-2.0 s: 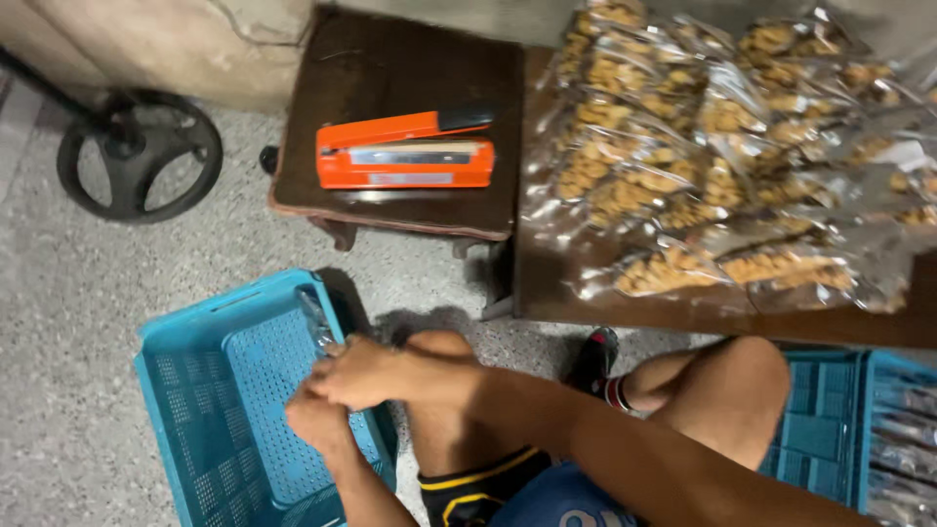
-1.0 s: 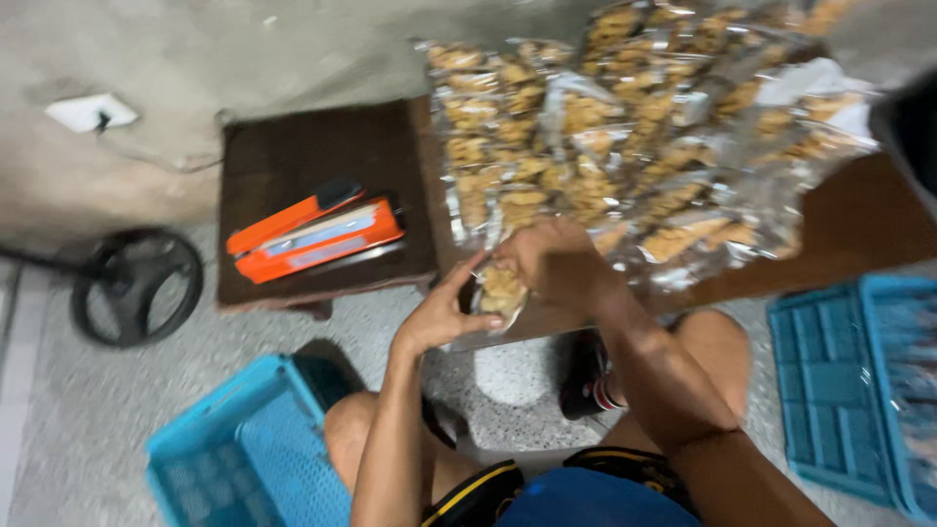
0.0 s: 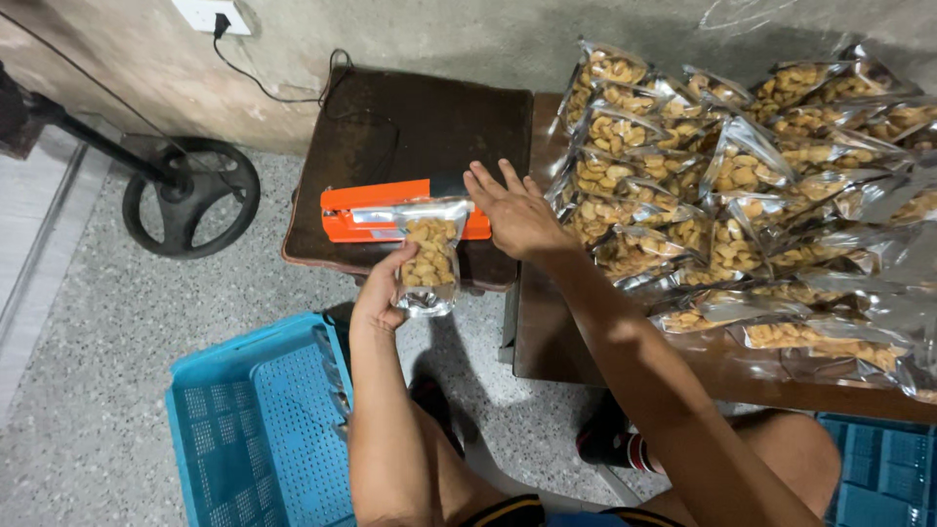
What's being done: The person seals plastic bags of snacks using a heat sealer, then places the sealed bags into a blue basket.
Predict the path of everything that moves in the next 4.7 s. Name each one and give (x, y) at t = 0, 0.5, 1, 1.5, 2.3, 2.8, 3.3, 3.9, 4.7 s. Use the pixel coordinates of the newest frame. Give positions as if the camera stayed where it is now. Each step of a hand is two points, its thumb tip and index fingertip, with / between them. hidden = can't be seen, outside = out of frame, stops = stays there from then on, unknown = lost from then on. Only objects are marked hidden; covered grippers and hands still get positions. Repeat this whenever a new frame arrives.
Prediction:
clear bag of snacks: (430, 256) (427, 258) (427, 260) (429, 260) (438, 359) (288, 458) (340, 429) (340, 412) hidden
clear bag of snacks: (635, 255) (635, 255) (635, 255) (635, 255) (635, 255) (635, 255) (635, 255) (635, 255) (622, 241)
left hand: (413, 246)/(430, 235) (412, 245)/(429, 234) (412, 248)/(425, 232) (413, 247)/(425, 231) (427, 384)/(430, 333) (290, 461)/(247, 426) (348, 451)/(330, 450) (358, 416)/(346, 418) (552, 268)/(541, 269)
right hand: (503, 224)/(470, 174) (508, 229)/(474, 184) (507, 229)/(473, 186) (509, 229)/(472, 186) (471, 289)/(452, 251) (299, 433)/(278, 440) (330, 463)/(328, 457) (340, 465)/(344, 463) (651, 238)/(669, 211)

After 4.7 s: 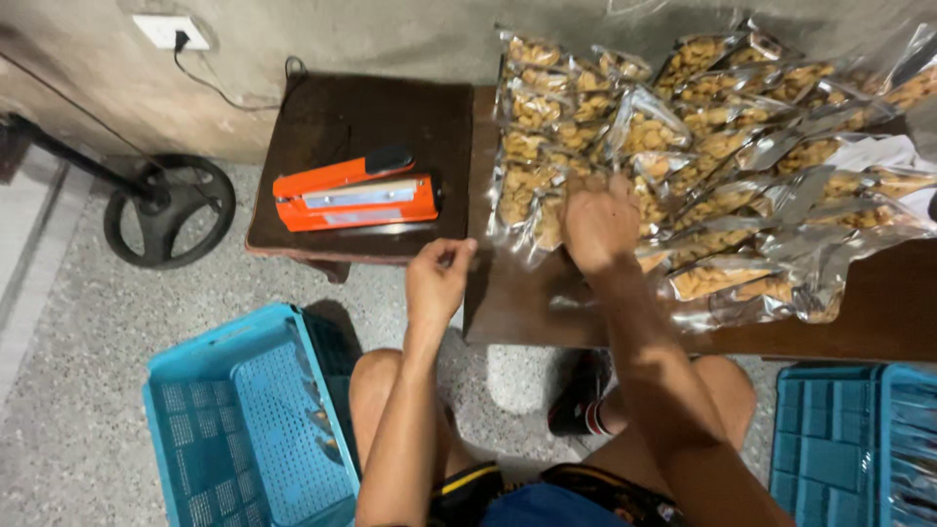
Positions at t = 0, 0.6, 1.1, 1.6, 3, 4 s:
clear bag of snacks: (550, 222) (450, 239) (367, 242) (361, 241) (362, 252) (192, 451)
left hand: (471, 243)/(464, 246) (447, 256)/(448, 231) (350, 227)/(371, 232) (342, 221)/(363, 231) (349, 246)/(364, 255) (234, 451)/(181, 415)
right hand: (561, 211)/(576, 186) (465, 182)/(464, 179) (430, 193)/(400, 145) (435, 197)/(409, 157) (437, 190)/(401, 146) (214, 413)/(204, 419)

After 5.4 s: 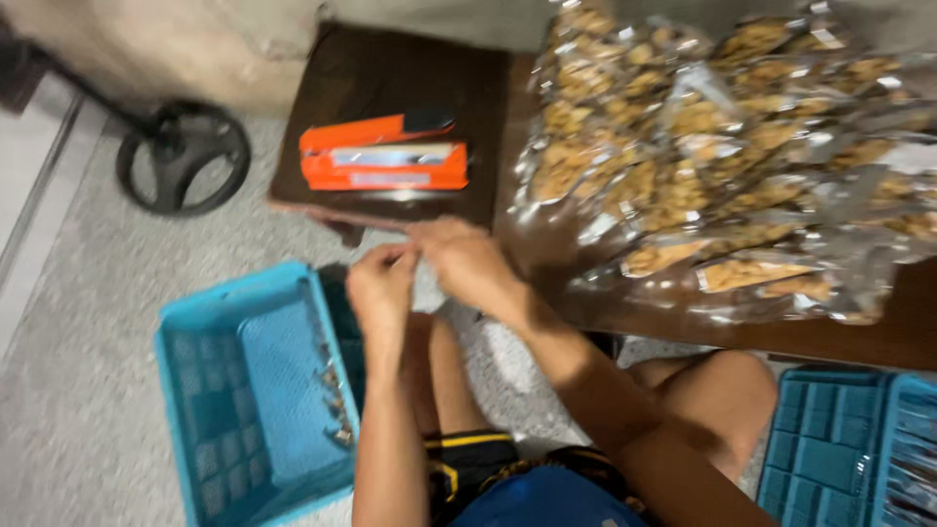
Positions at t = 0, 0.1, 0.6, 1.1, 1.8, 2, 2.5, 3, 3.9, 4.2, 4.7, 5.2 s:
orange heat sealer: (384, 155) (384, 155) (384, 155) (384, 155) (364, 165) (365, 165) (364, 166) (366, 166) (367, 157) stops
clear bag of snacks: (556, 173) (556, 173) (537, 176) (432, 224) (391, 216) (392, 214) (392, 215) (393, 214) (373, 275) (261, 331) (258, 325) (275, 310)
left hand: (410, 247)/(403, 245) (467, 212)/(458, 221) (508, 204)/(489, 151) (429, 217)/(435, 227) (374, 188)/(391, 203) (377, 186)/(391, 201) (376, 187)/(391, 202) (378, 188)/(392, 203) (355, 292)/(355, 249) (244, 340)/(189, 302) (265, 331)/(237, 335) (293, 313)/(287, 318)
right hand: (442, 259)/(418, 239) (499, 204)/(486, 176) (550, 149)/(555, 147) (465, 130)/(443, 88) (457, 161)/(429, 119) (457, 167)/(433, 123) (452, 162)/(429, 124) (457, 167)/(432, 124) (380, 197)/(371, 194) (248, 312)/(234, 310) (272, 338)/(234, 324) (296, 339)/(271, 325)

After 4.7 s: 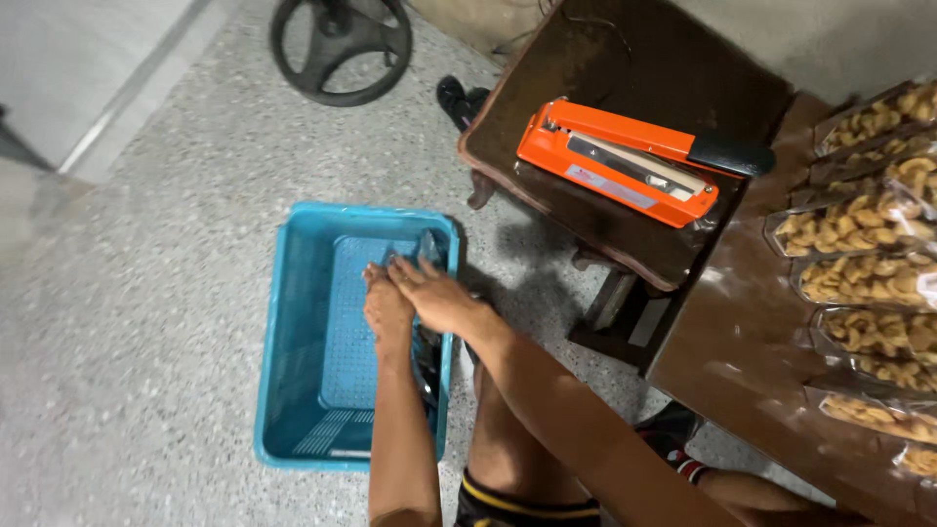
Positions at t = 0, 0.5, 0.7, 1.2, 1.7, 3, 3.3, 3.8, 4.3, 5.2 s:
clear bag of snacks: (842, 227) (842, 227) (842, 227) (842, 227) (834, 274) (594, 226) (600, 228) (603, 230) (610, 227) (553, 329)
left hand: (400, 274)/(371, 264) (419, 257)/(408, 258) (410, 250)/(400, 243) (724, 295)/(709, 287) (837, 306)/(818, 286) (626, 215)/(629, 225) (635, 215)/(633, 227) (638, 214)/(637, 226) (638, 215)/(635, 225) (534, 370)/(486, 298)
right hand: (419, 297)/(389, 265) (428, 299)/(409, 272) (435, 299)/(411, 261) (743, 325)/(770, 276) outside (749, 219)/(755, 158) (740, 227)/(745, 164) (741, 227)/(740, 165) (741, 224)/(743, 162) (563, 317)/(542, 302)

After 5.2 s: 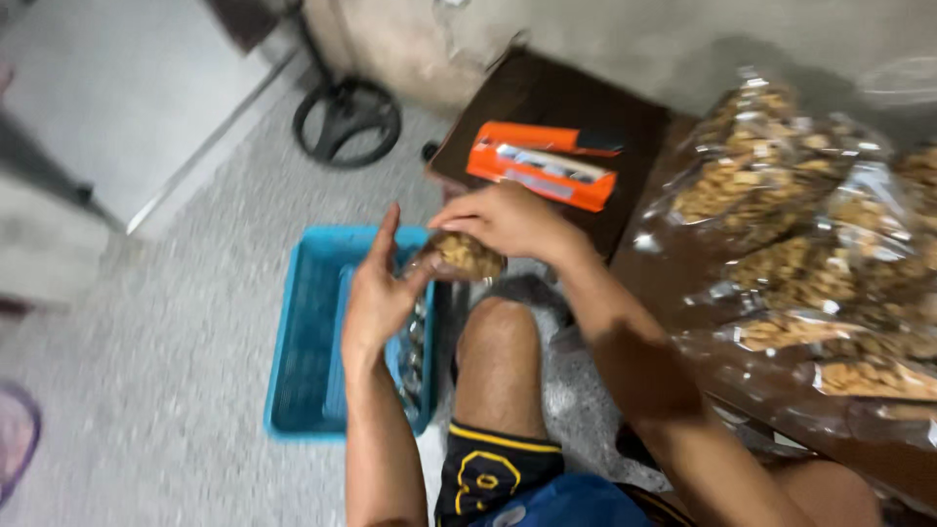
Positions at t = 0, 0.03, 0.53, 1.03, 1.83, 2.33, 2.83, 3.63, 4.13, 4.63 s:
orange heat sealer: (542, 164) (542, 164) (542, 164) (542, 164) (542, 164) (542, 164) (539, 171) (531, 180) stops
clear bag of snacks: (461, 256) (444, 257) (367, 306) (378, 305) (399, 307) stops
clear bag of snacks: (788, 334) (788, 334) (788, 334) (788, 334) (750, 330) (658, 277) (550, 221) (533, 217) stops
left hand: (435, 263)/(398, 216) (421, 264)/(387, 218) (370, 305)/(364, 304) (397, 317)/(398, 318) (700, 279)/(691, 272) (672, 302)/(681, 254) (552, 205)/(563, 208) (534, 191)/(549, 204) stops
right hand: (452, 230)/(441, 225) (434, 236)/(423, 232) (357, 319)/(341, 306) (363, 306)/(360, 297) (814, 319)/(810, 308) (727, 241)/(722, 235) (632, 181)/(623, 134) (626, 207)/(610, 160) (633, 209)/(609, 161) (623, 208)/(609, 161)

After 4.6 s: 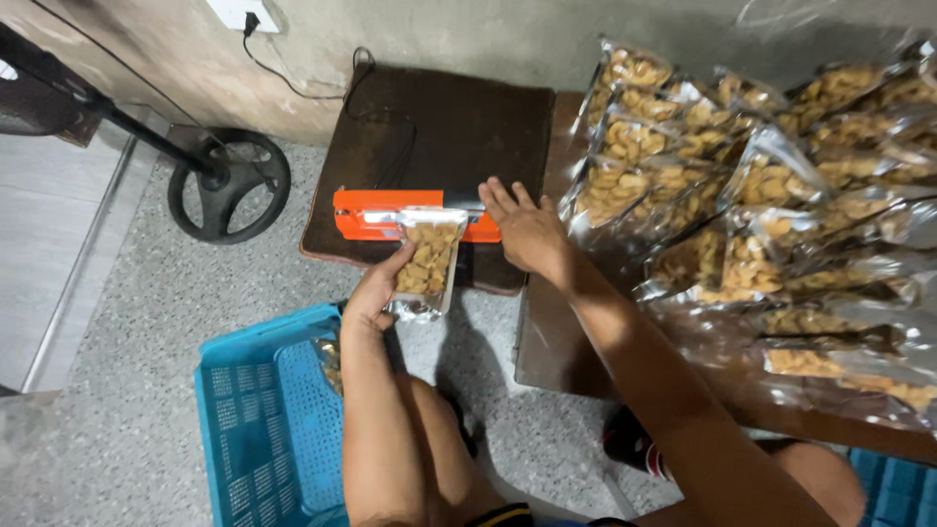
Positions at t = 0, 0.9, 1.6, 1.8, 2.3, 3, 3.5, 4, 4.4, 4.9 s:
clear bag of snacks: (426, 262) (383, 355) (309, 412) (332, 406) (325, 400) (342, 406) stops
clear bag of snacks: (685, 261) (685, 261) (685, 261) (685, 261) (685, 261) (668, 265) (654, 268) (489, 271) (437, 255) (431, 256)
left hand: (410, 242)/(435, 248) (362, 380)/(376, 344) (313, 431)/(291, 420) (336, 407)/(311, 410) (326, 389)/(325, 383) (506, 273)/(503, 269) (575, 271)/(562, 230) (476, 286)/(485, 252) (418, 247)/(433, 243) (413, 246)/(425, 242)
right hand: (517, 230)/(487, 183) (417, 298)/(403, 273) (299, 436)/(285, 423) (325, 423)/(308, 408) (322, 423)/(297, 413) (631, 253)/(668, 221) (689, 257)/(678, 241) (522, 215)/(509, 188) (508, 203)/(476, 151) (516, 220)/(483, 171)

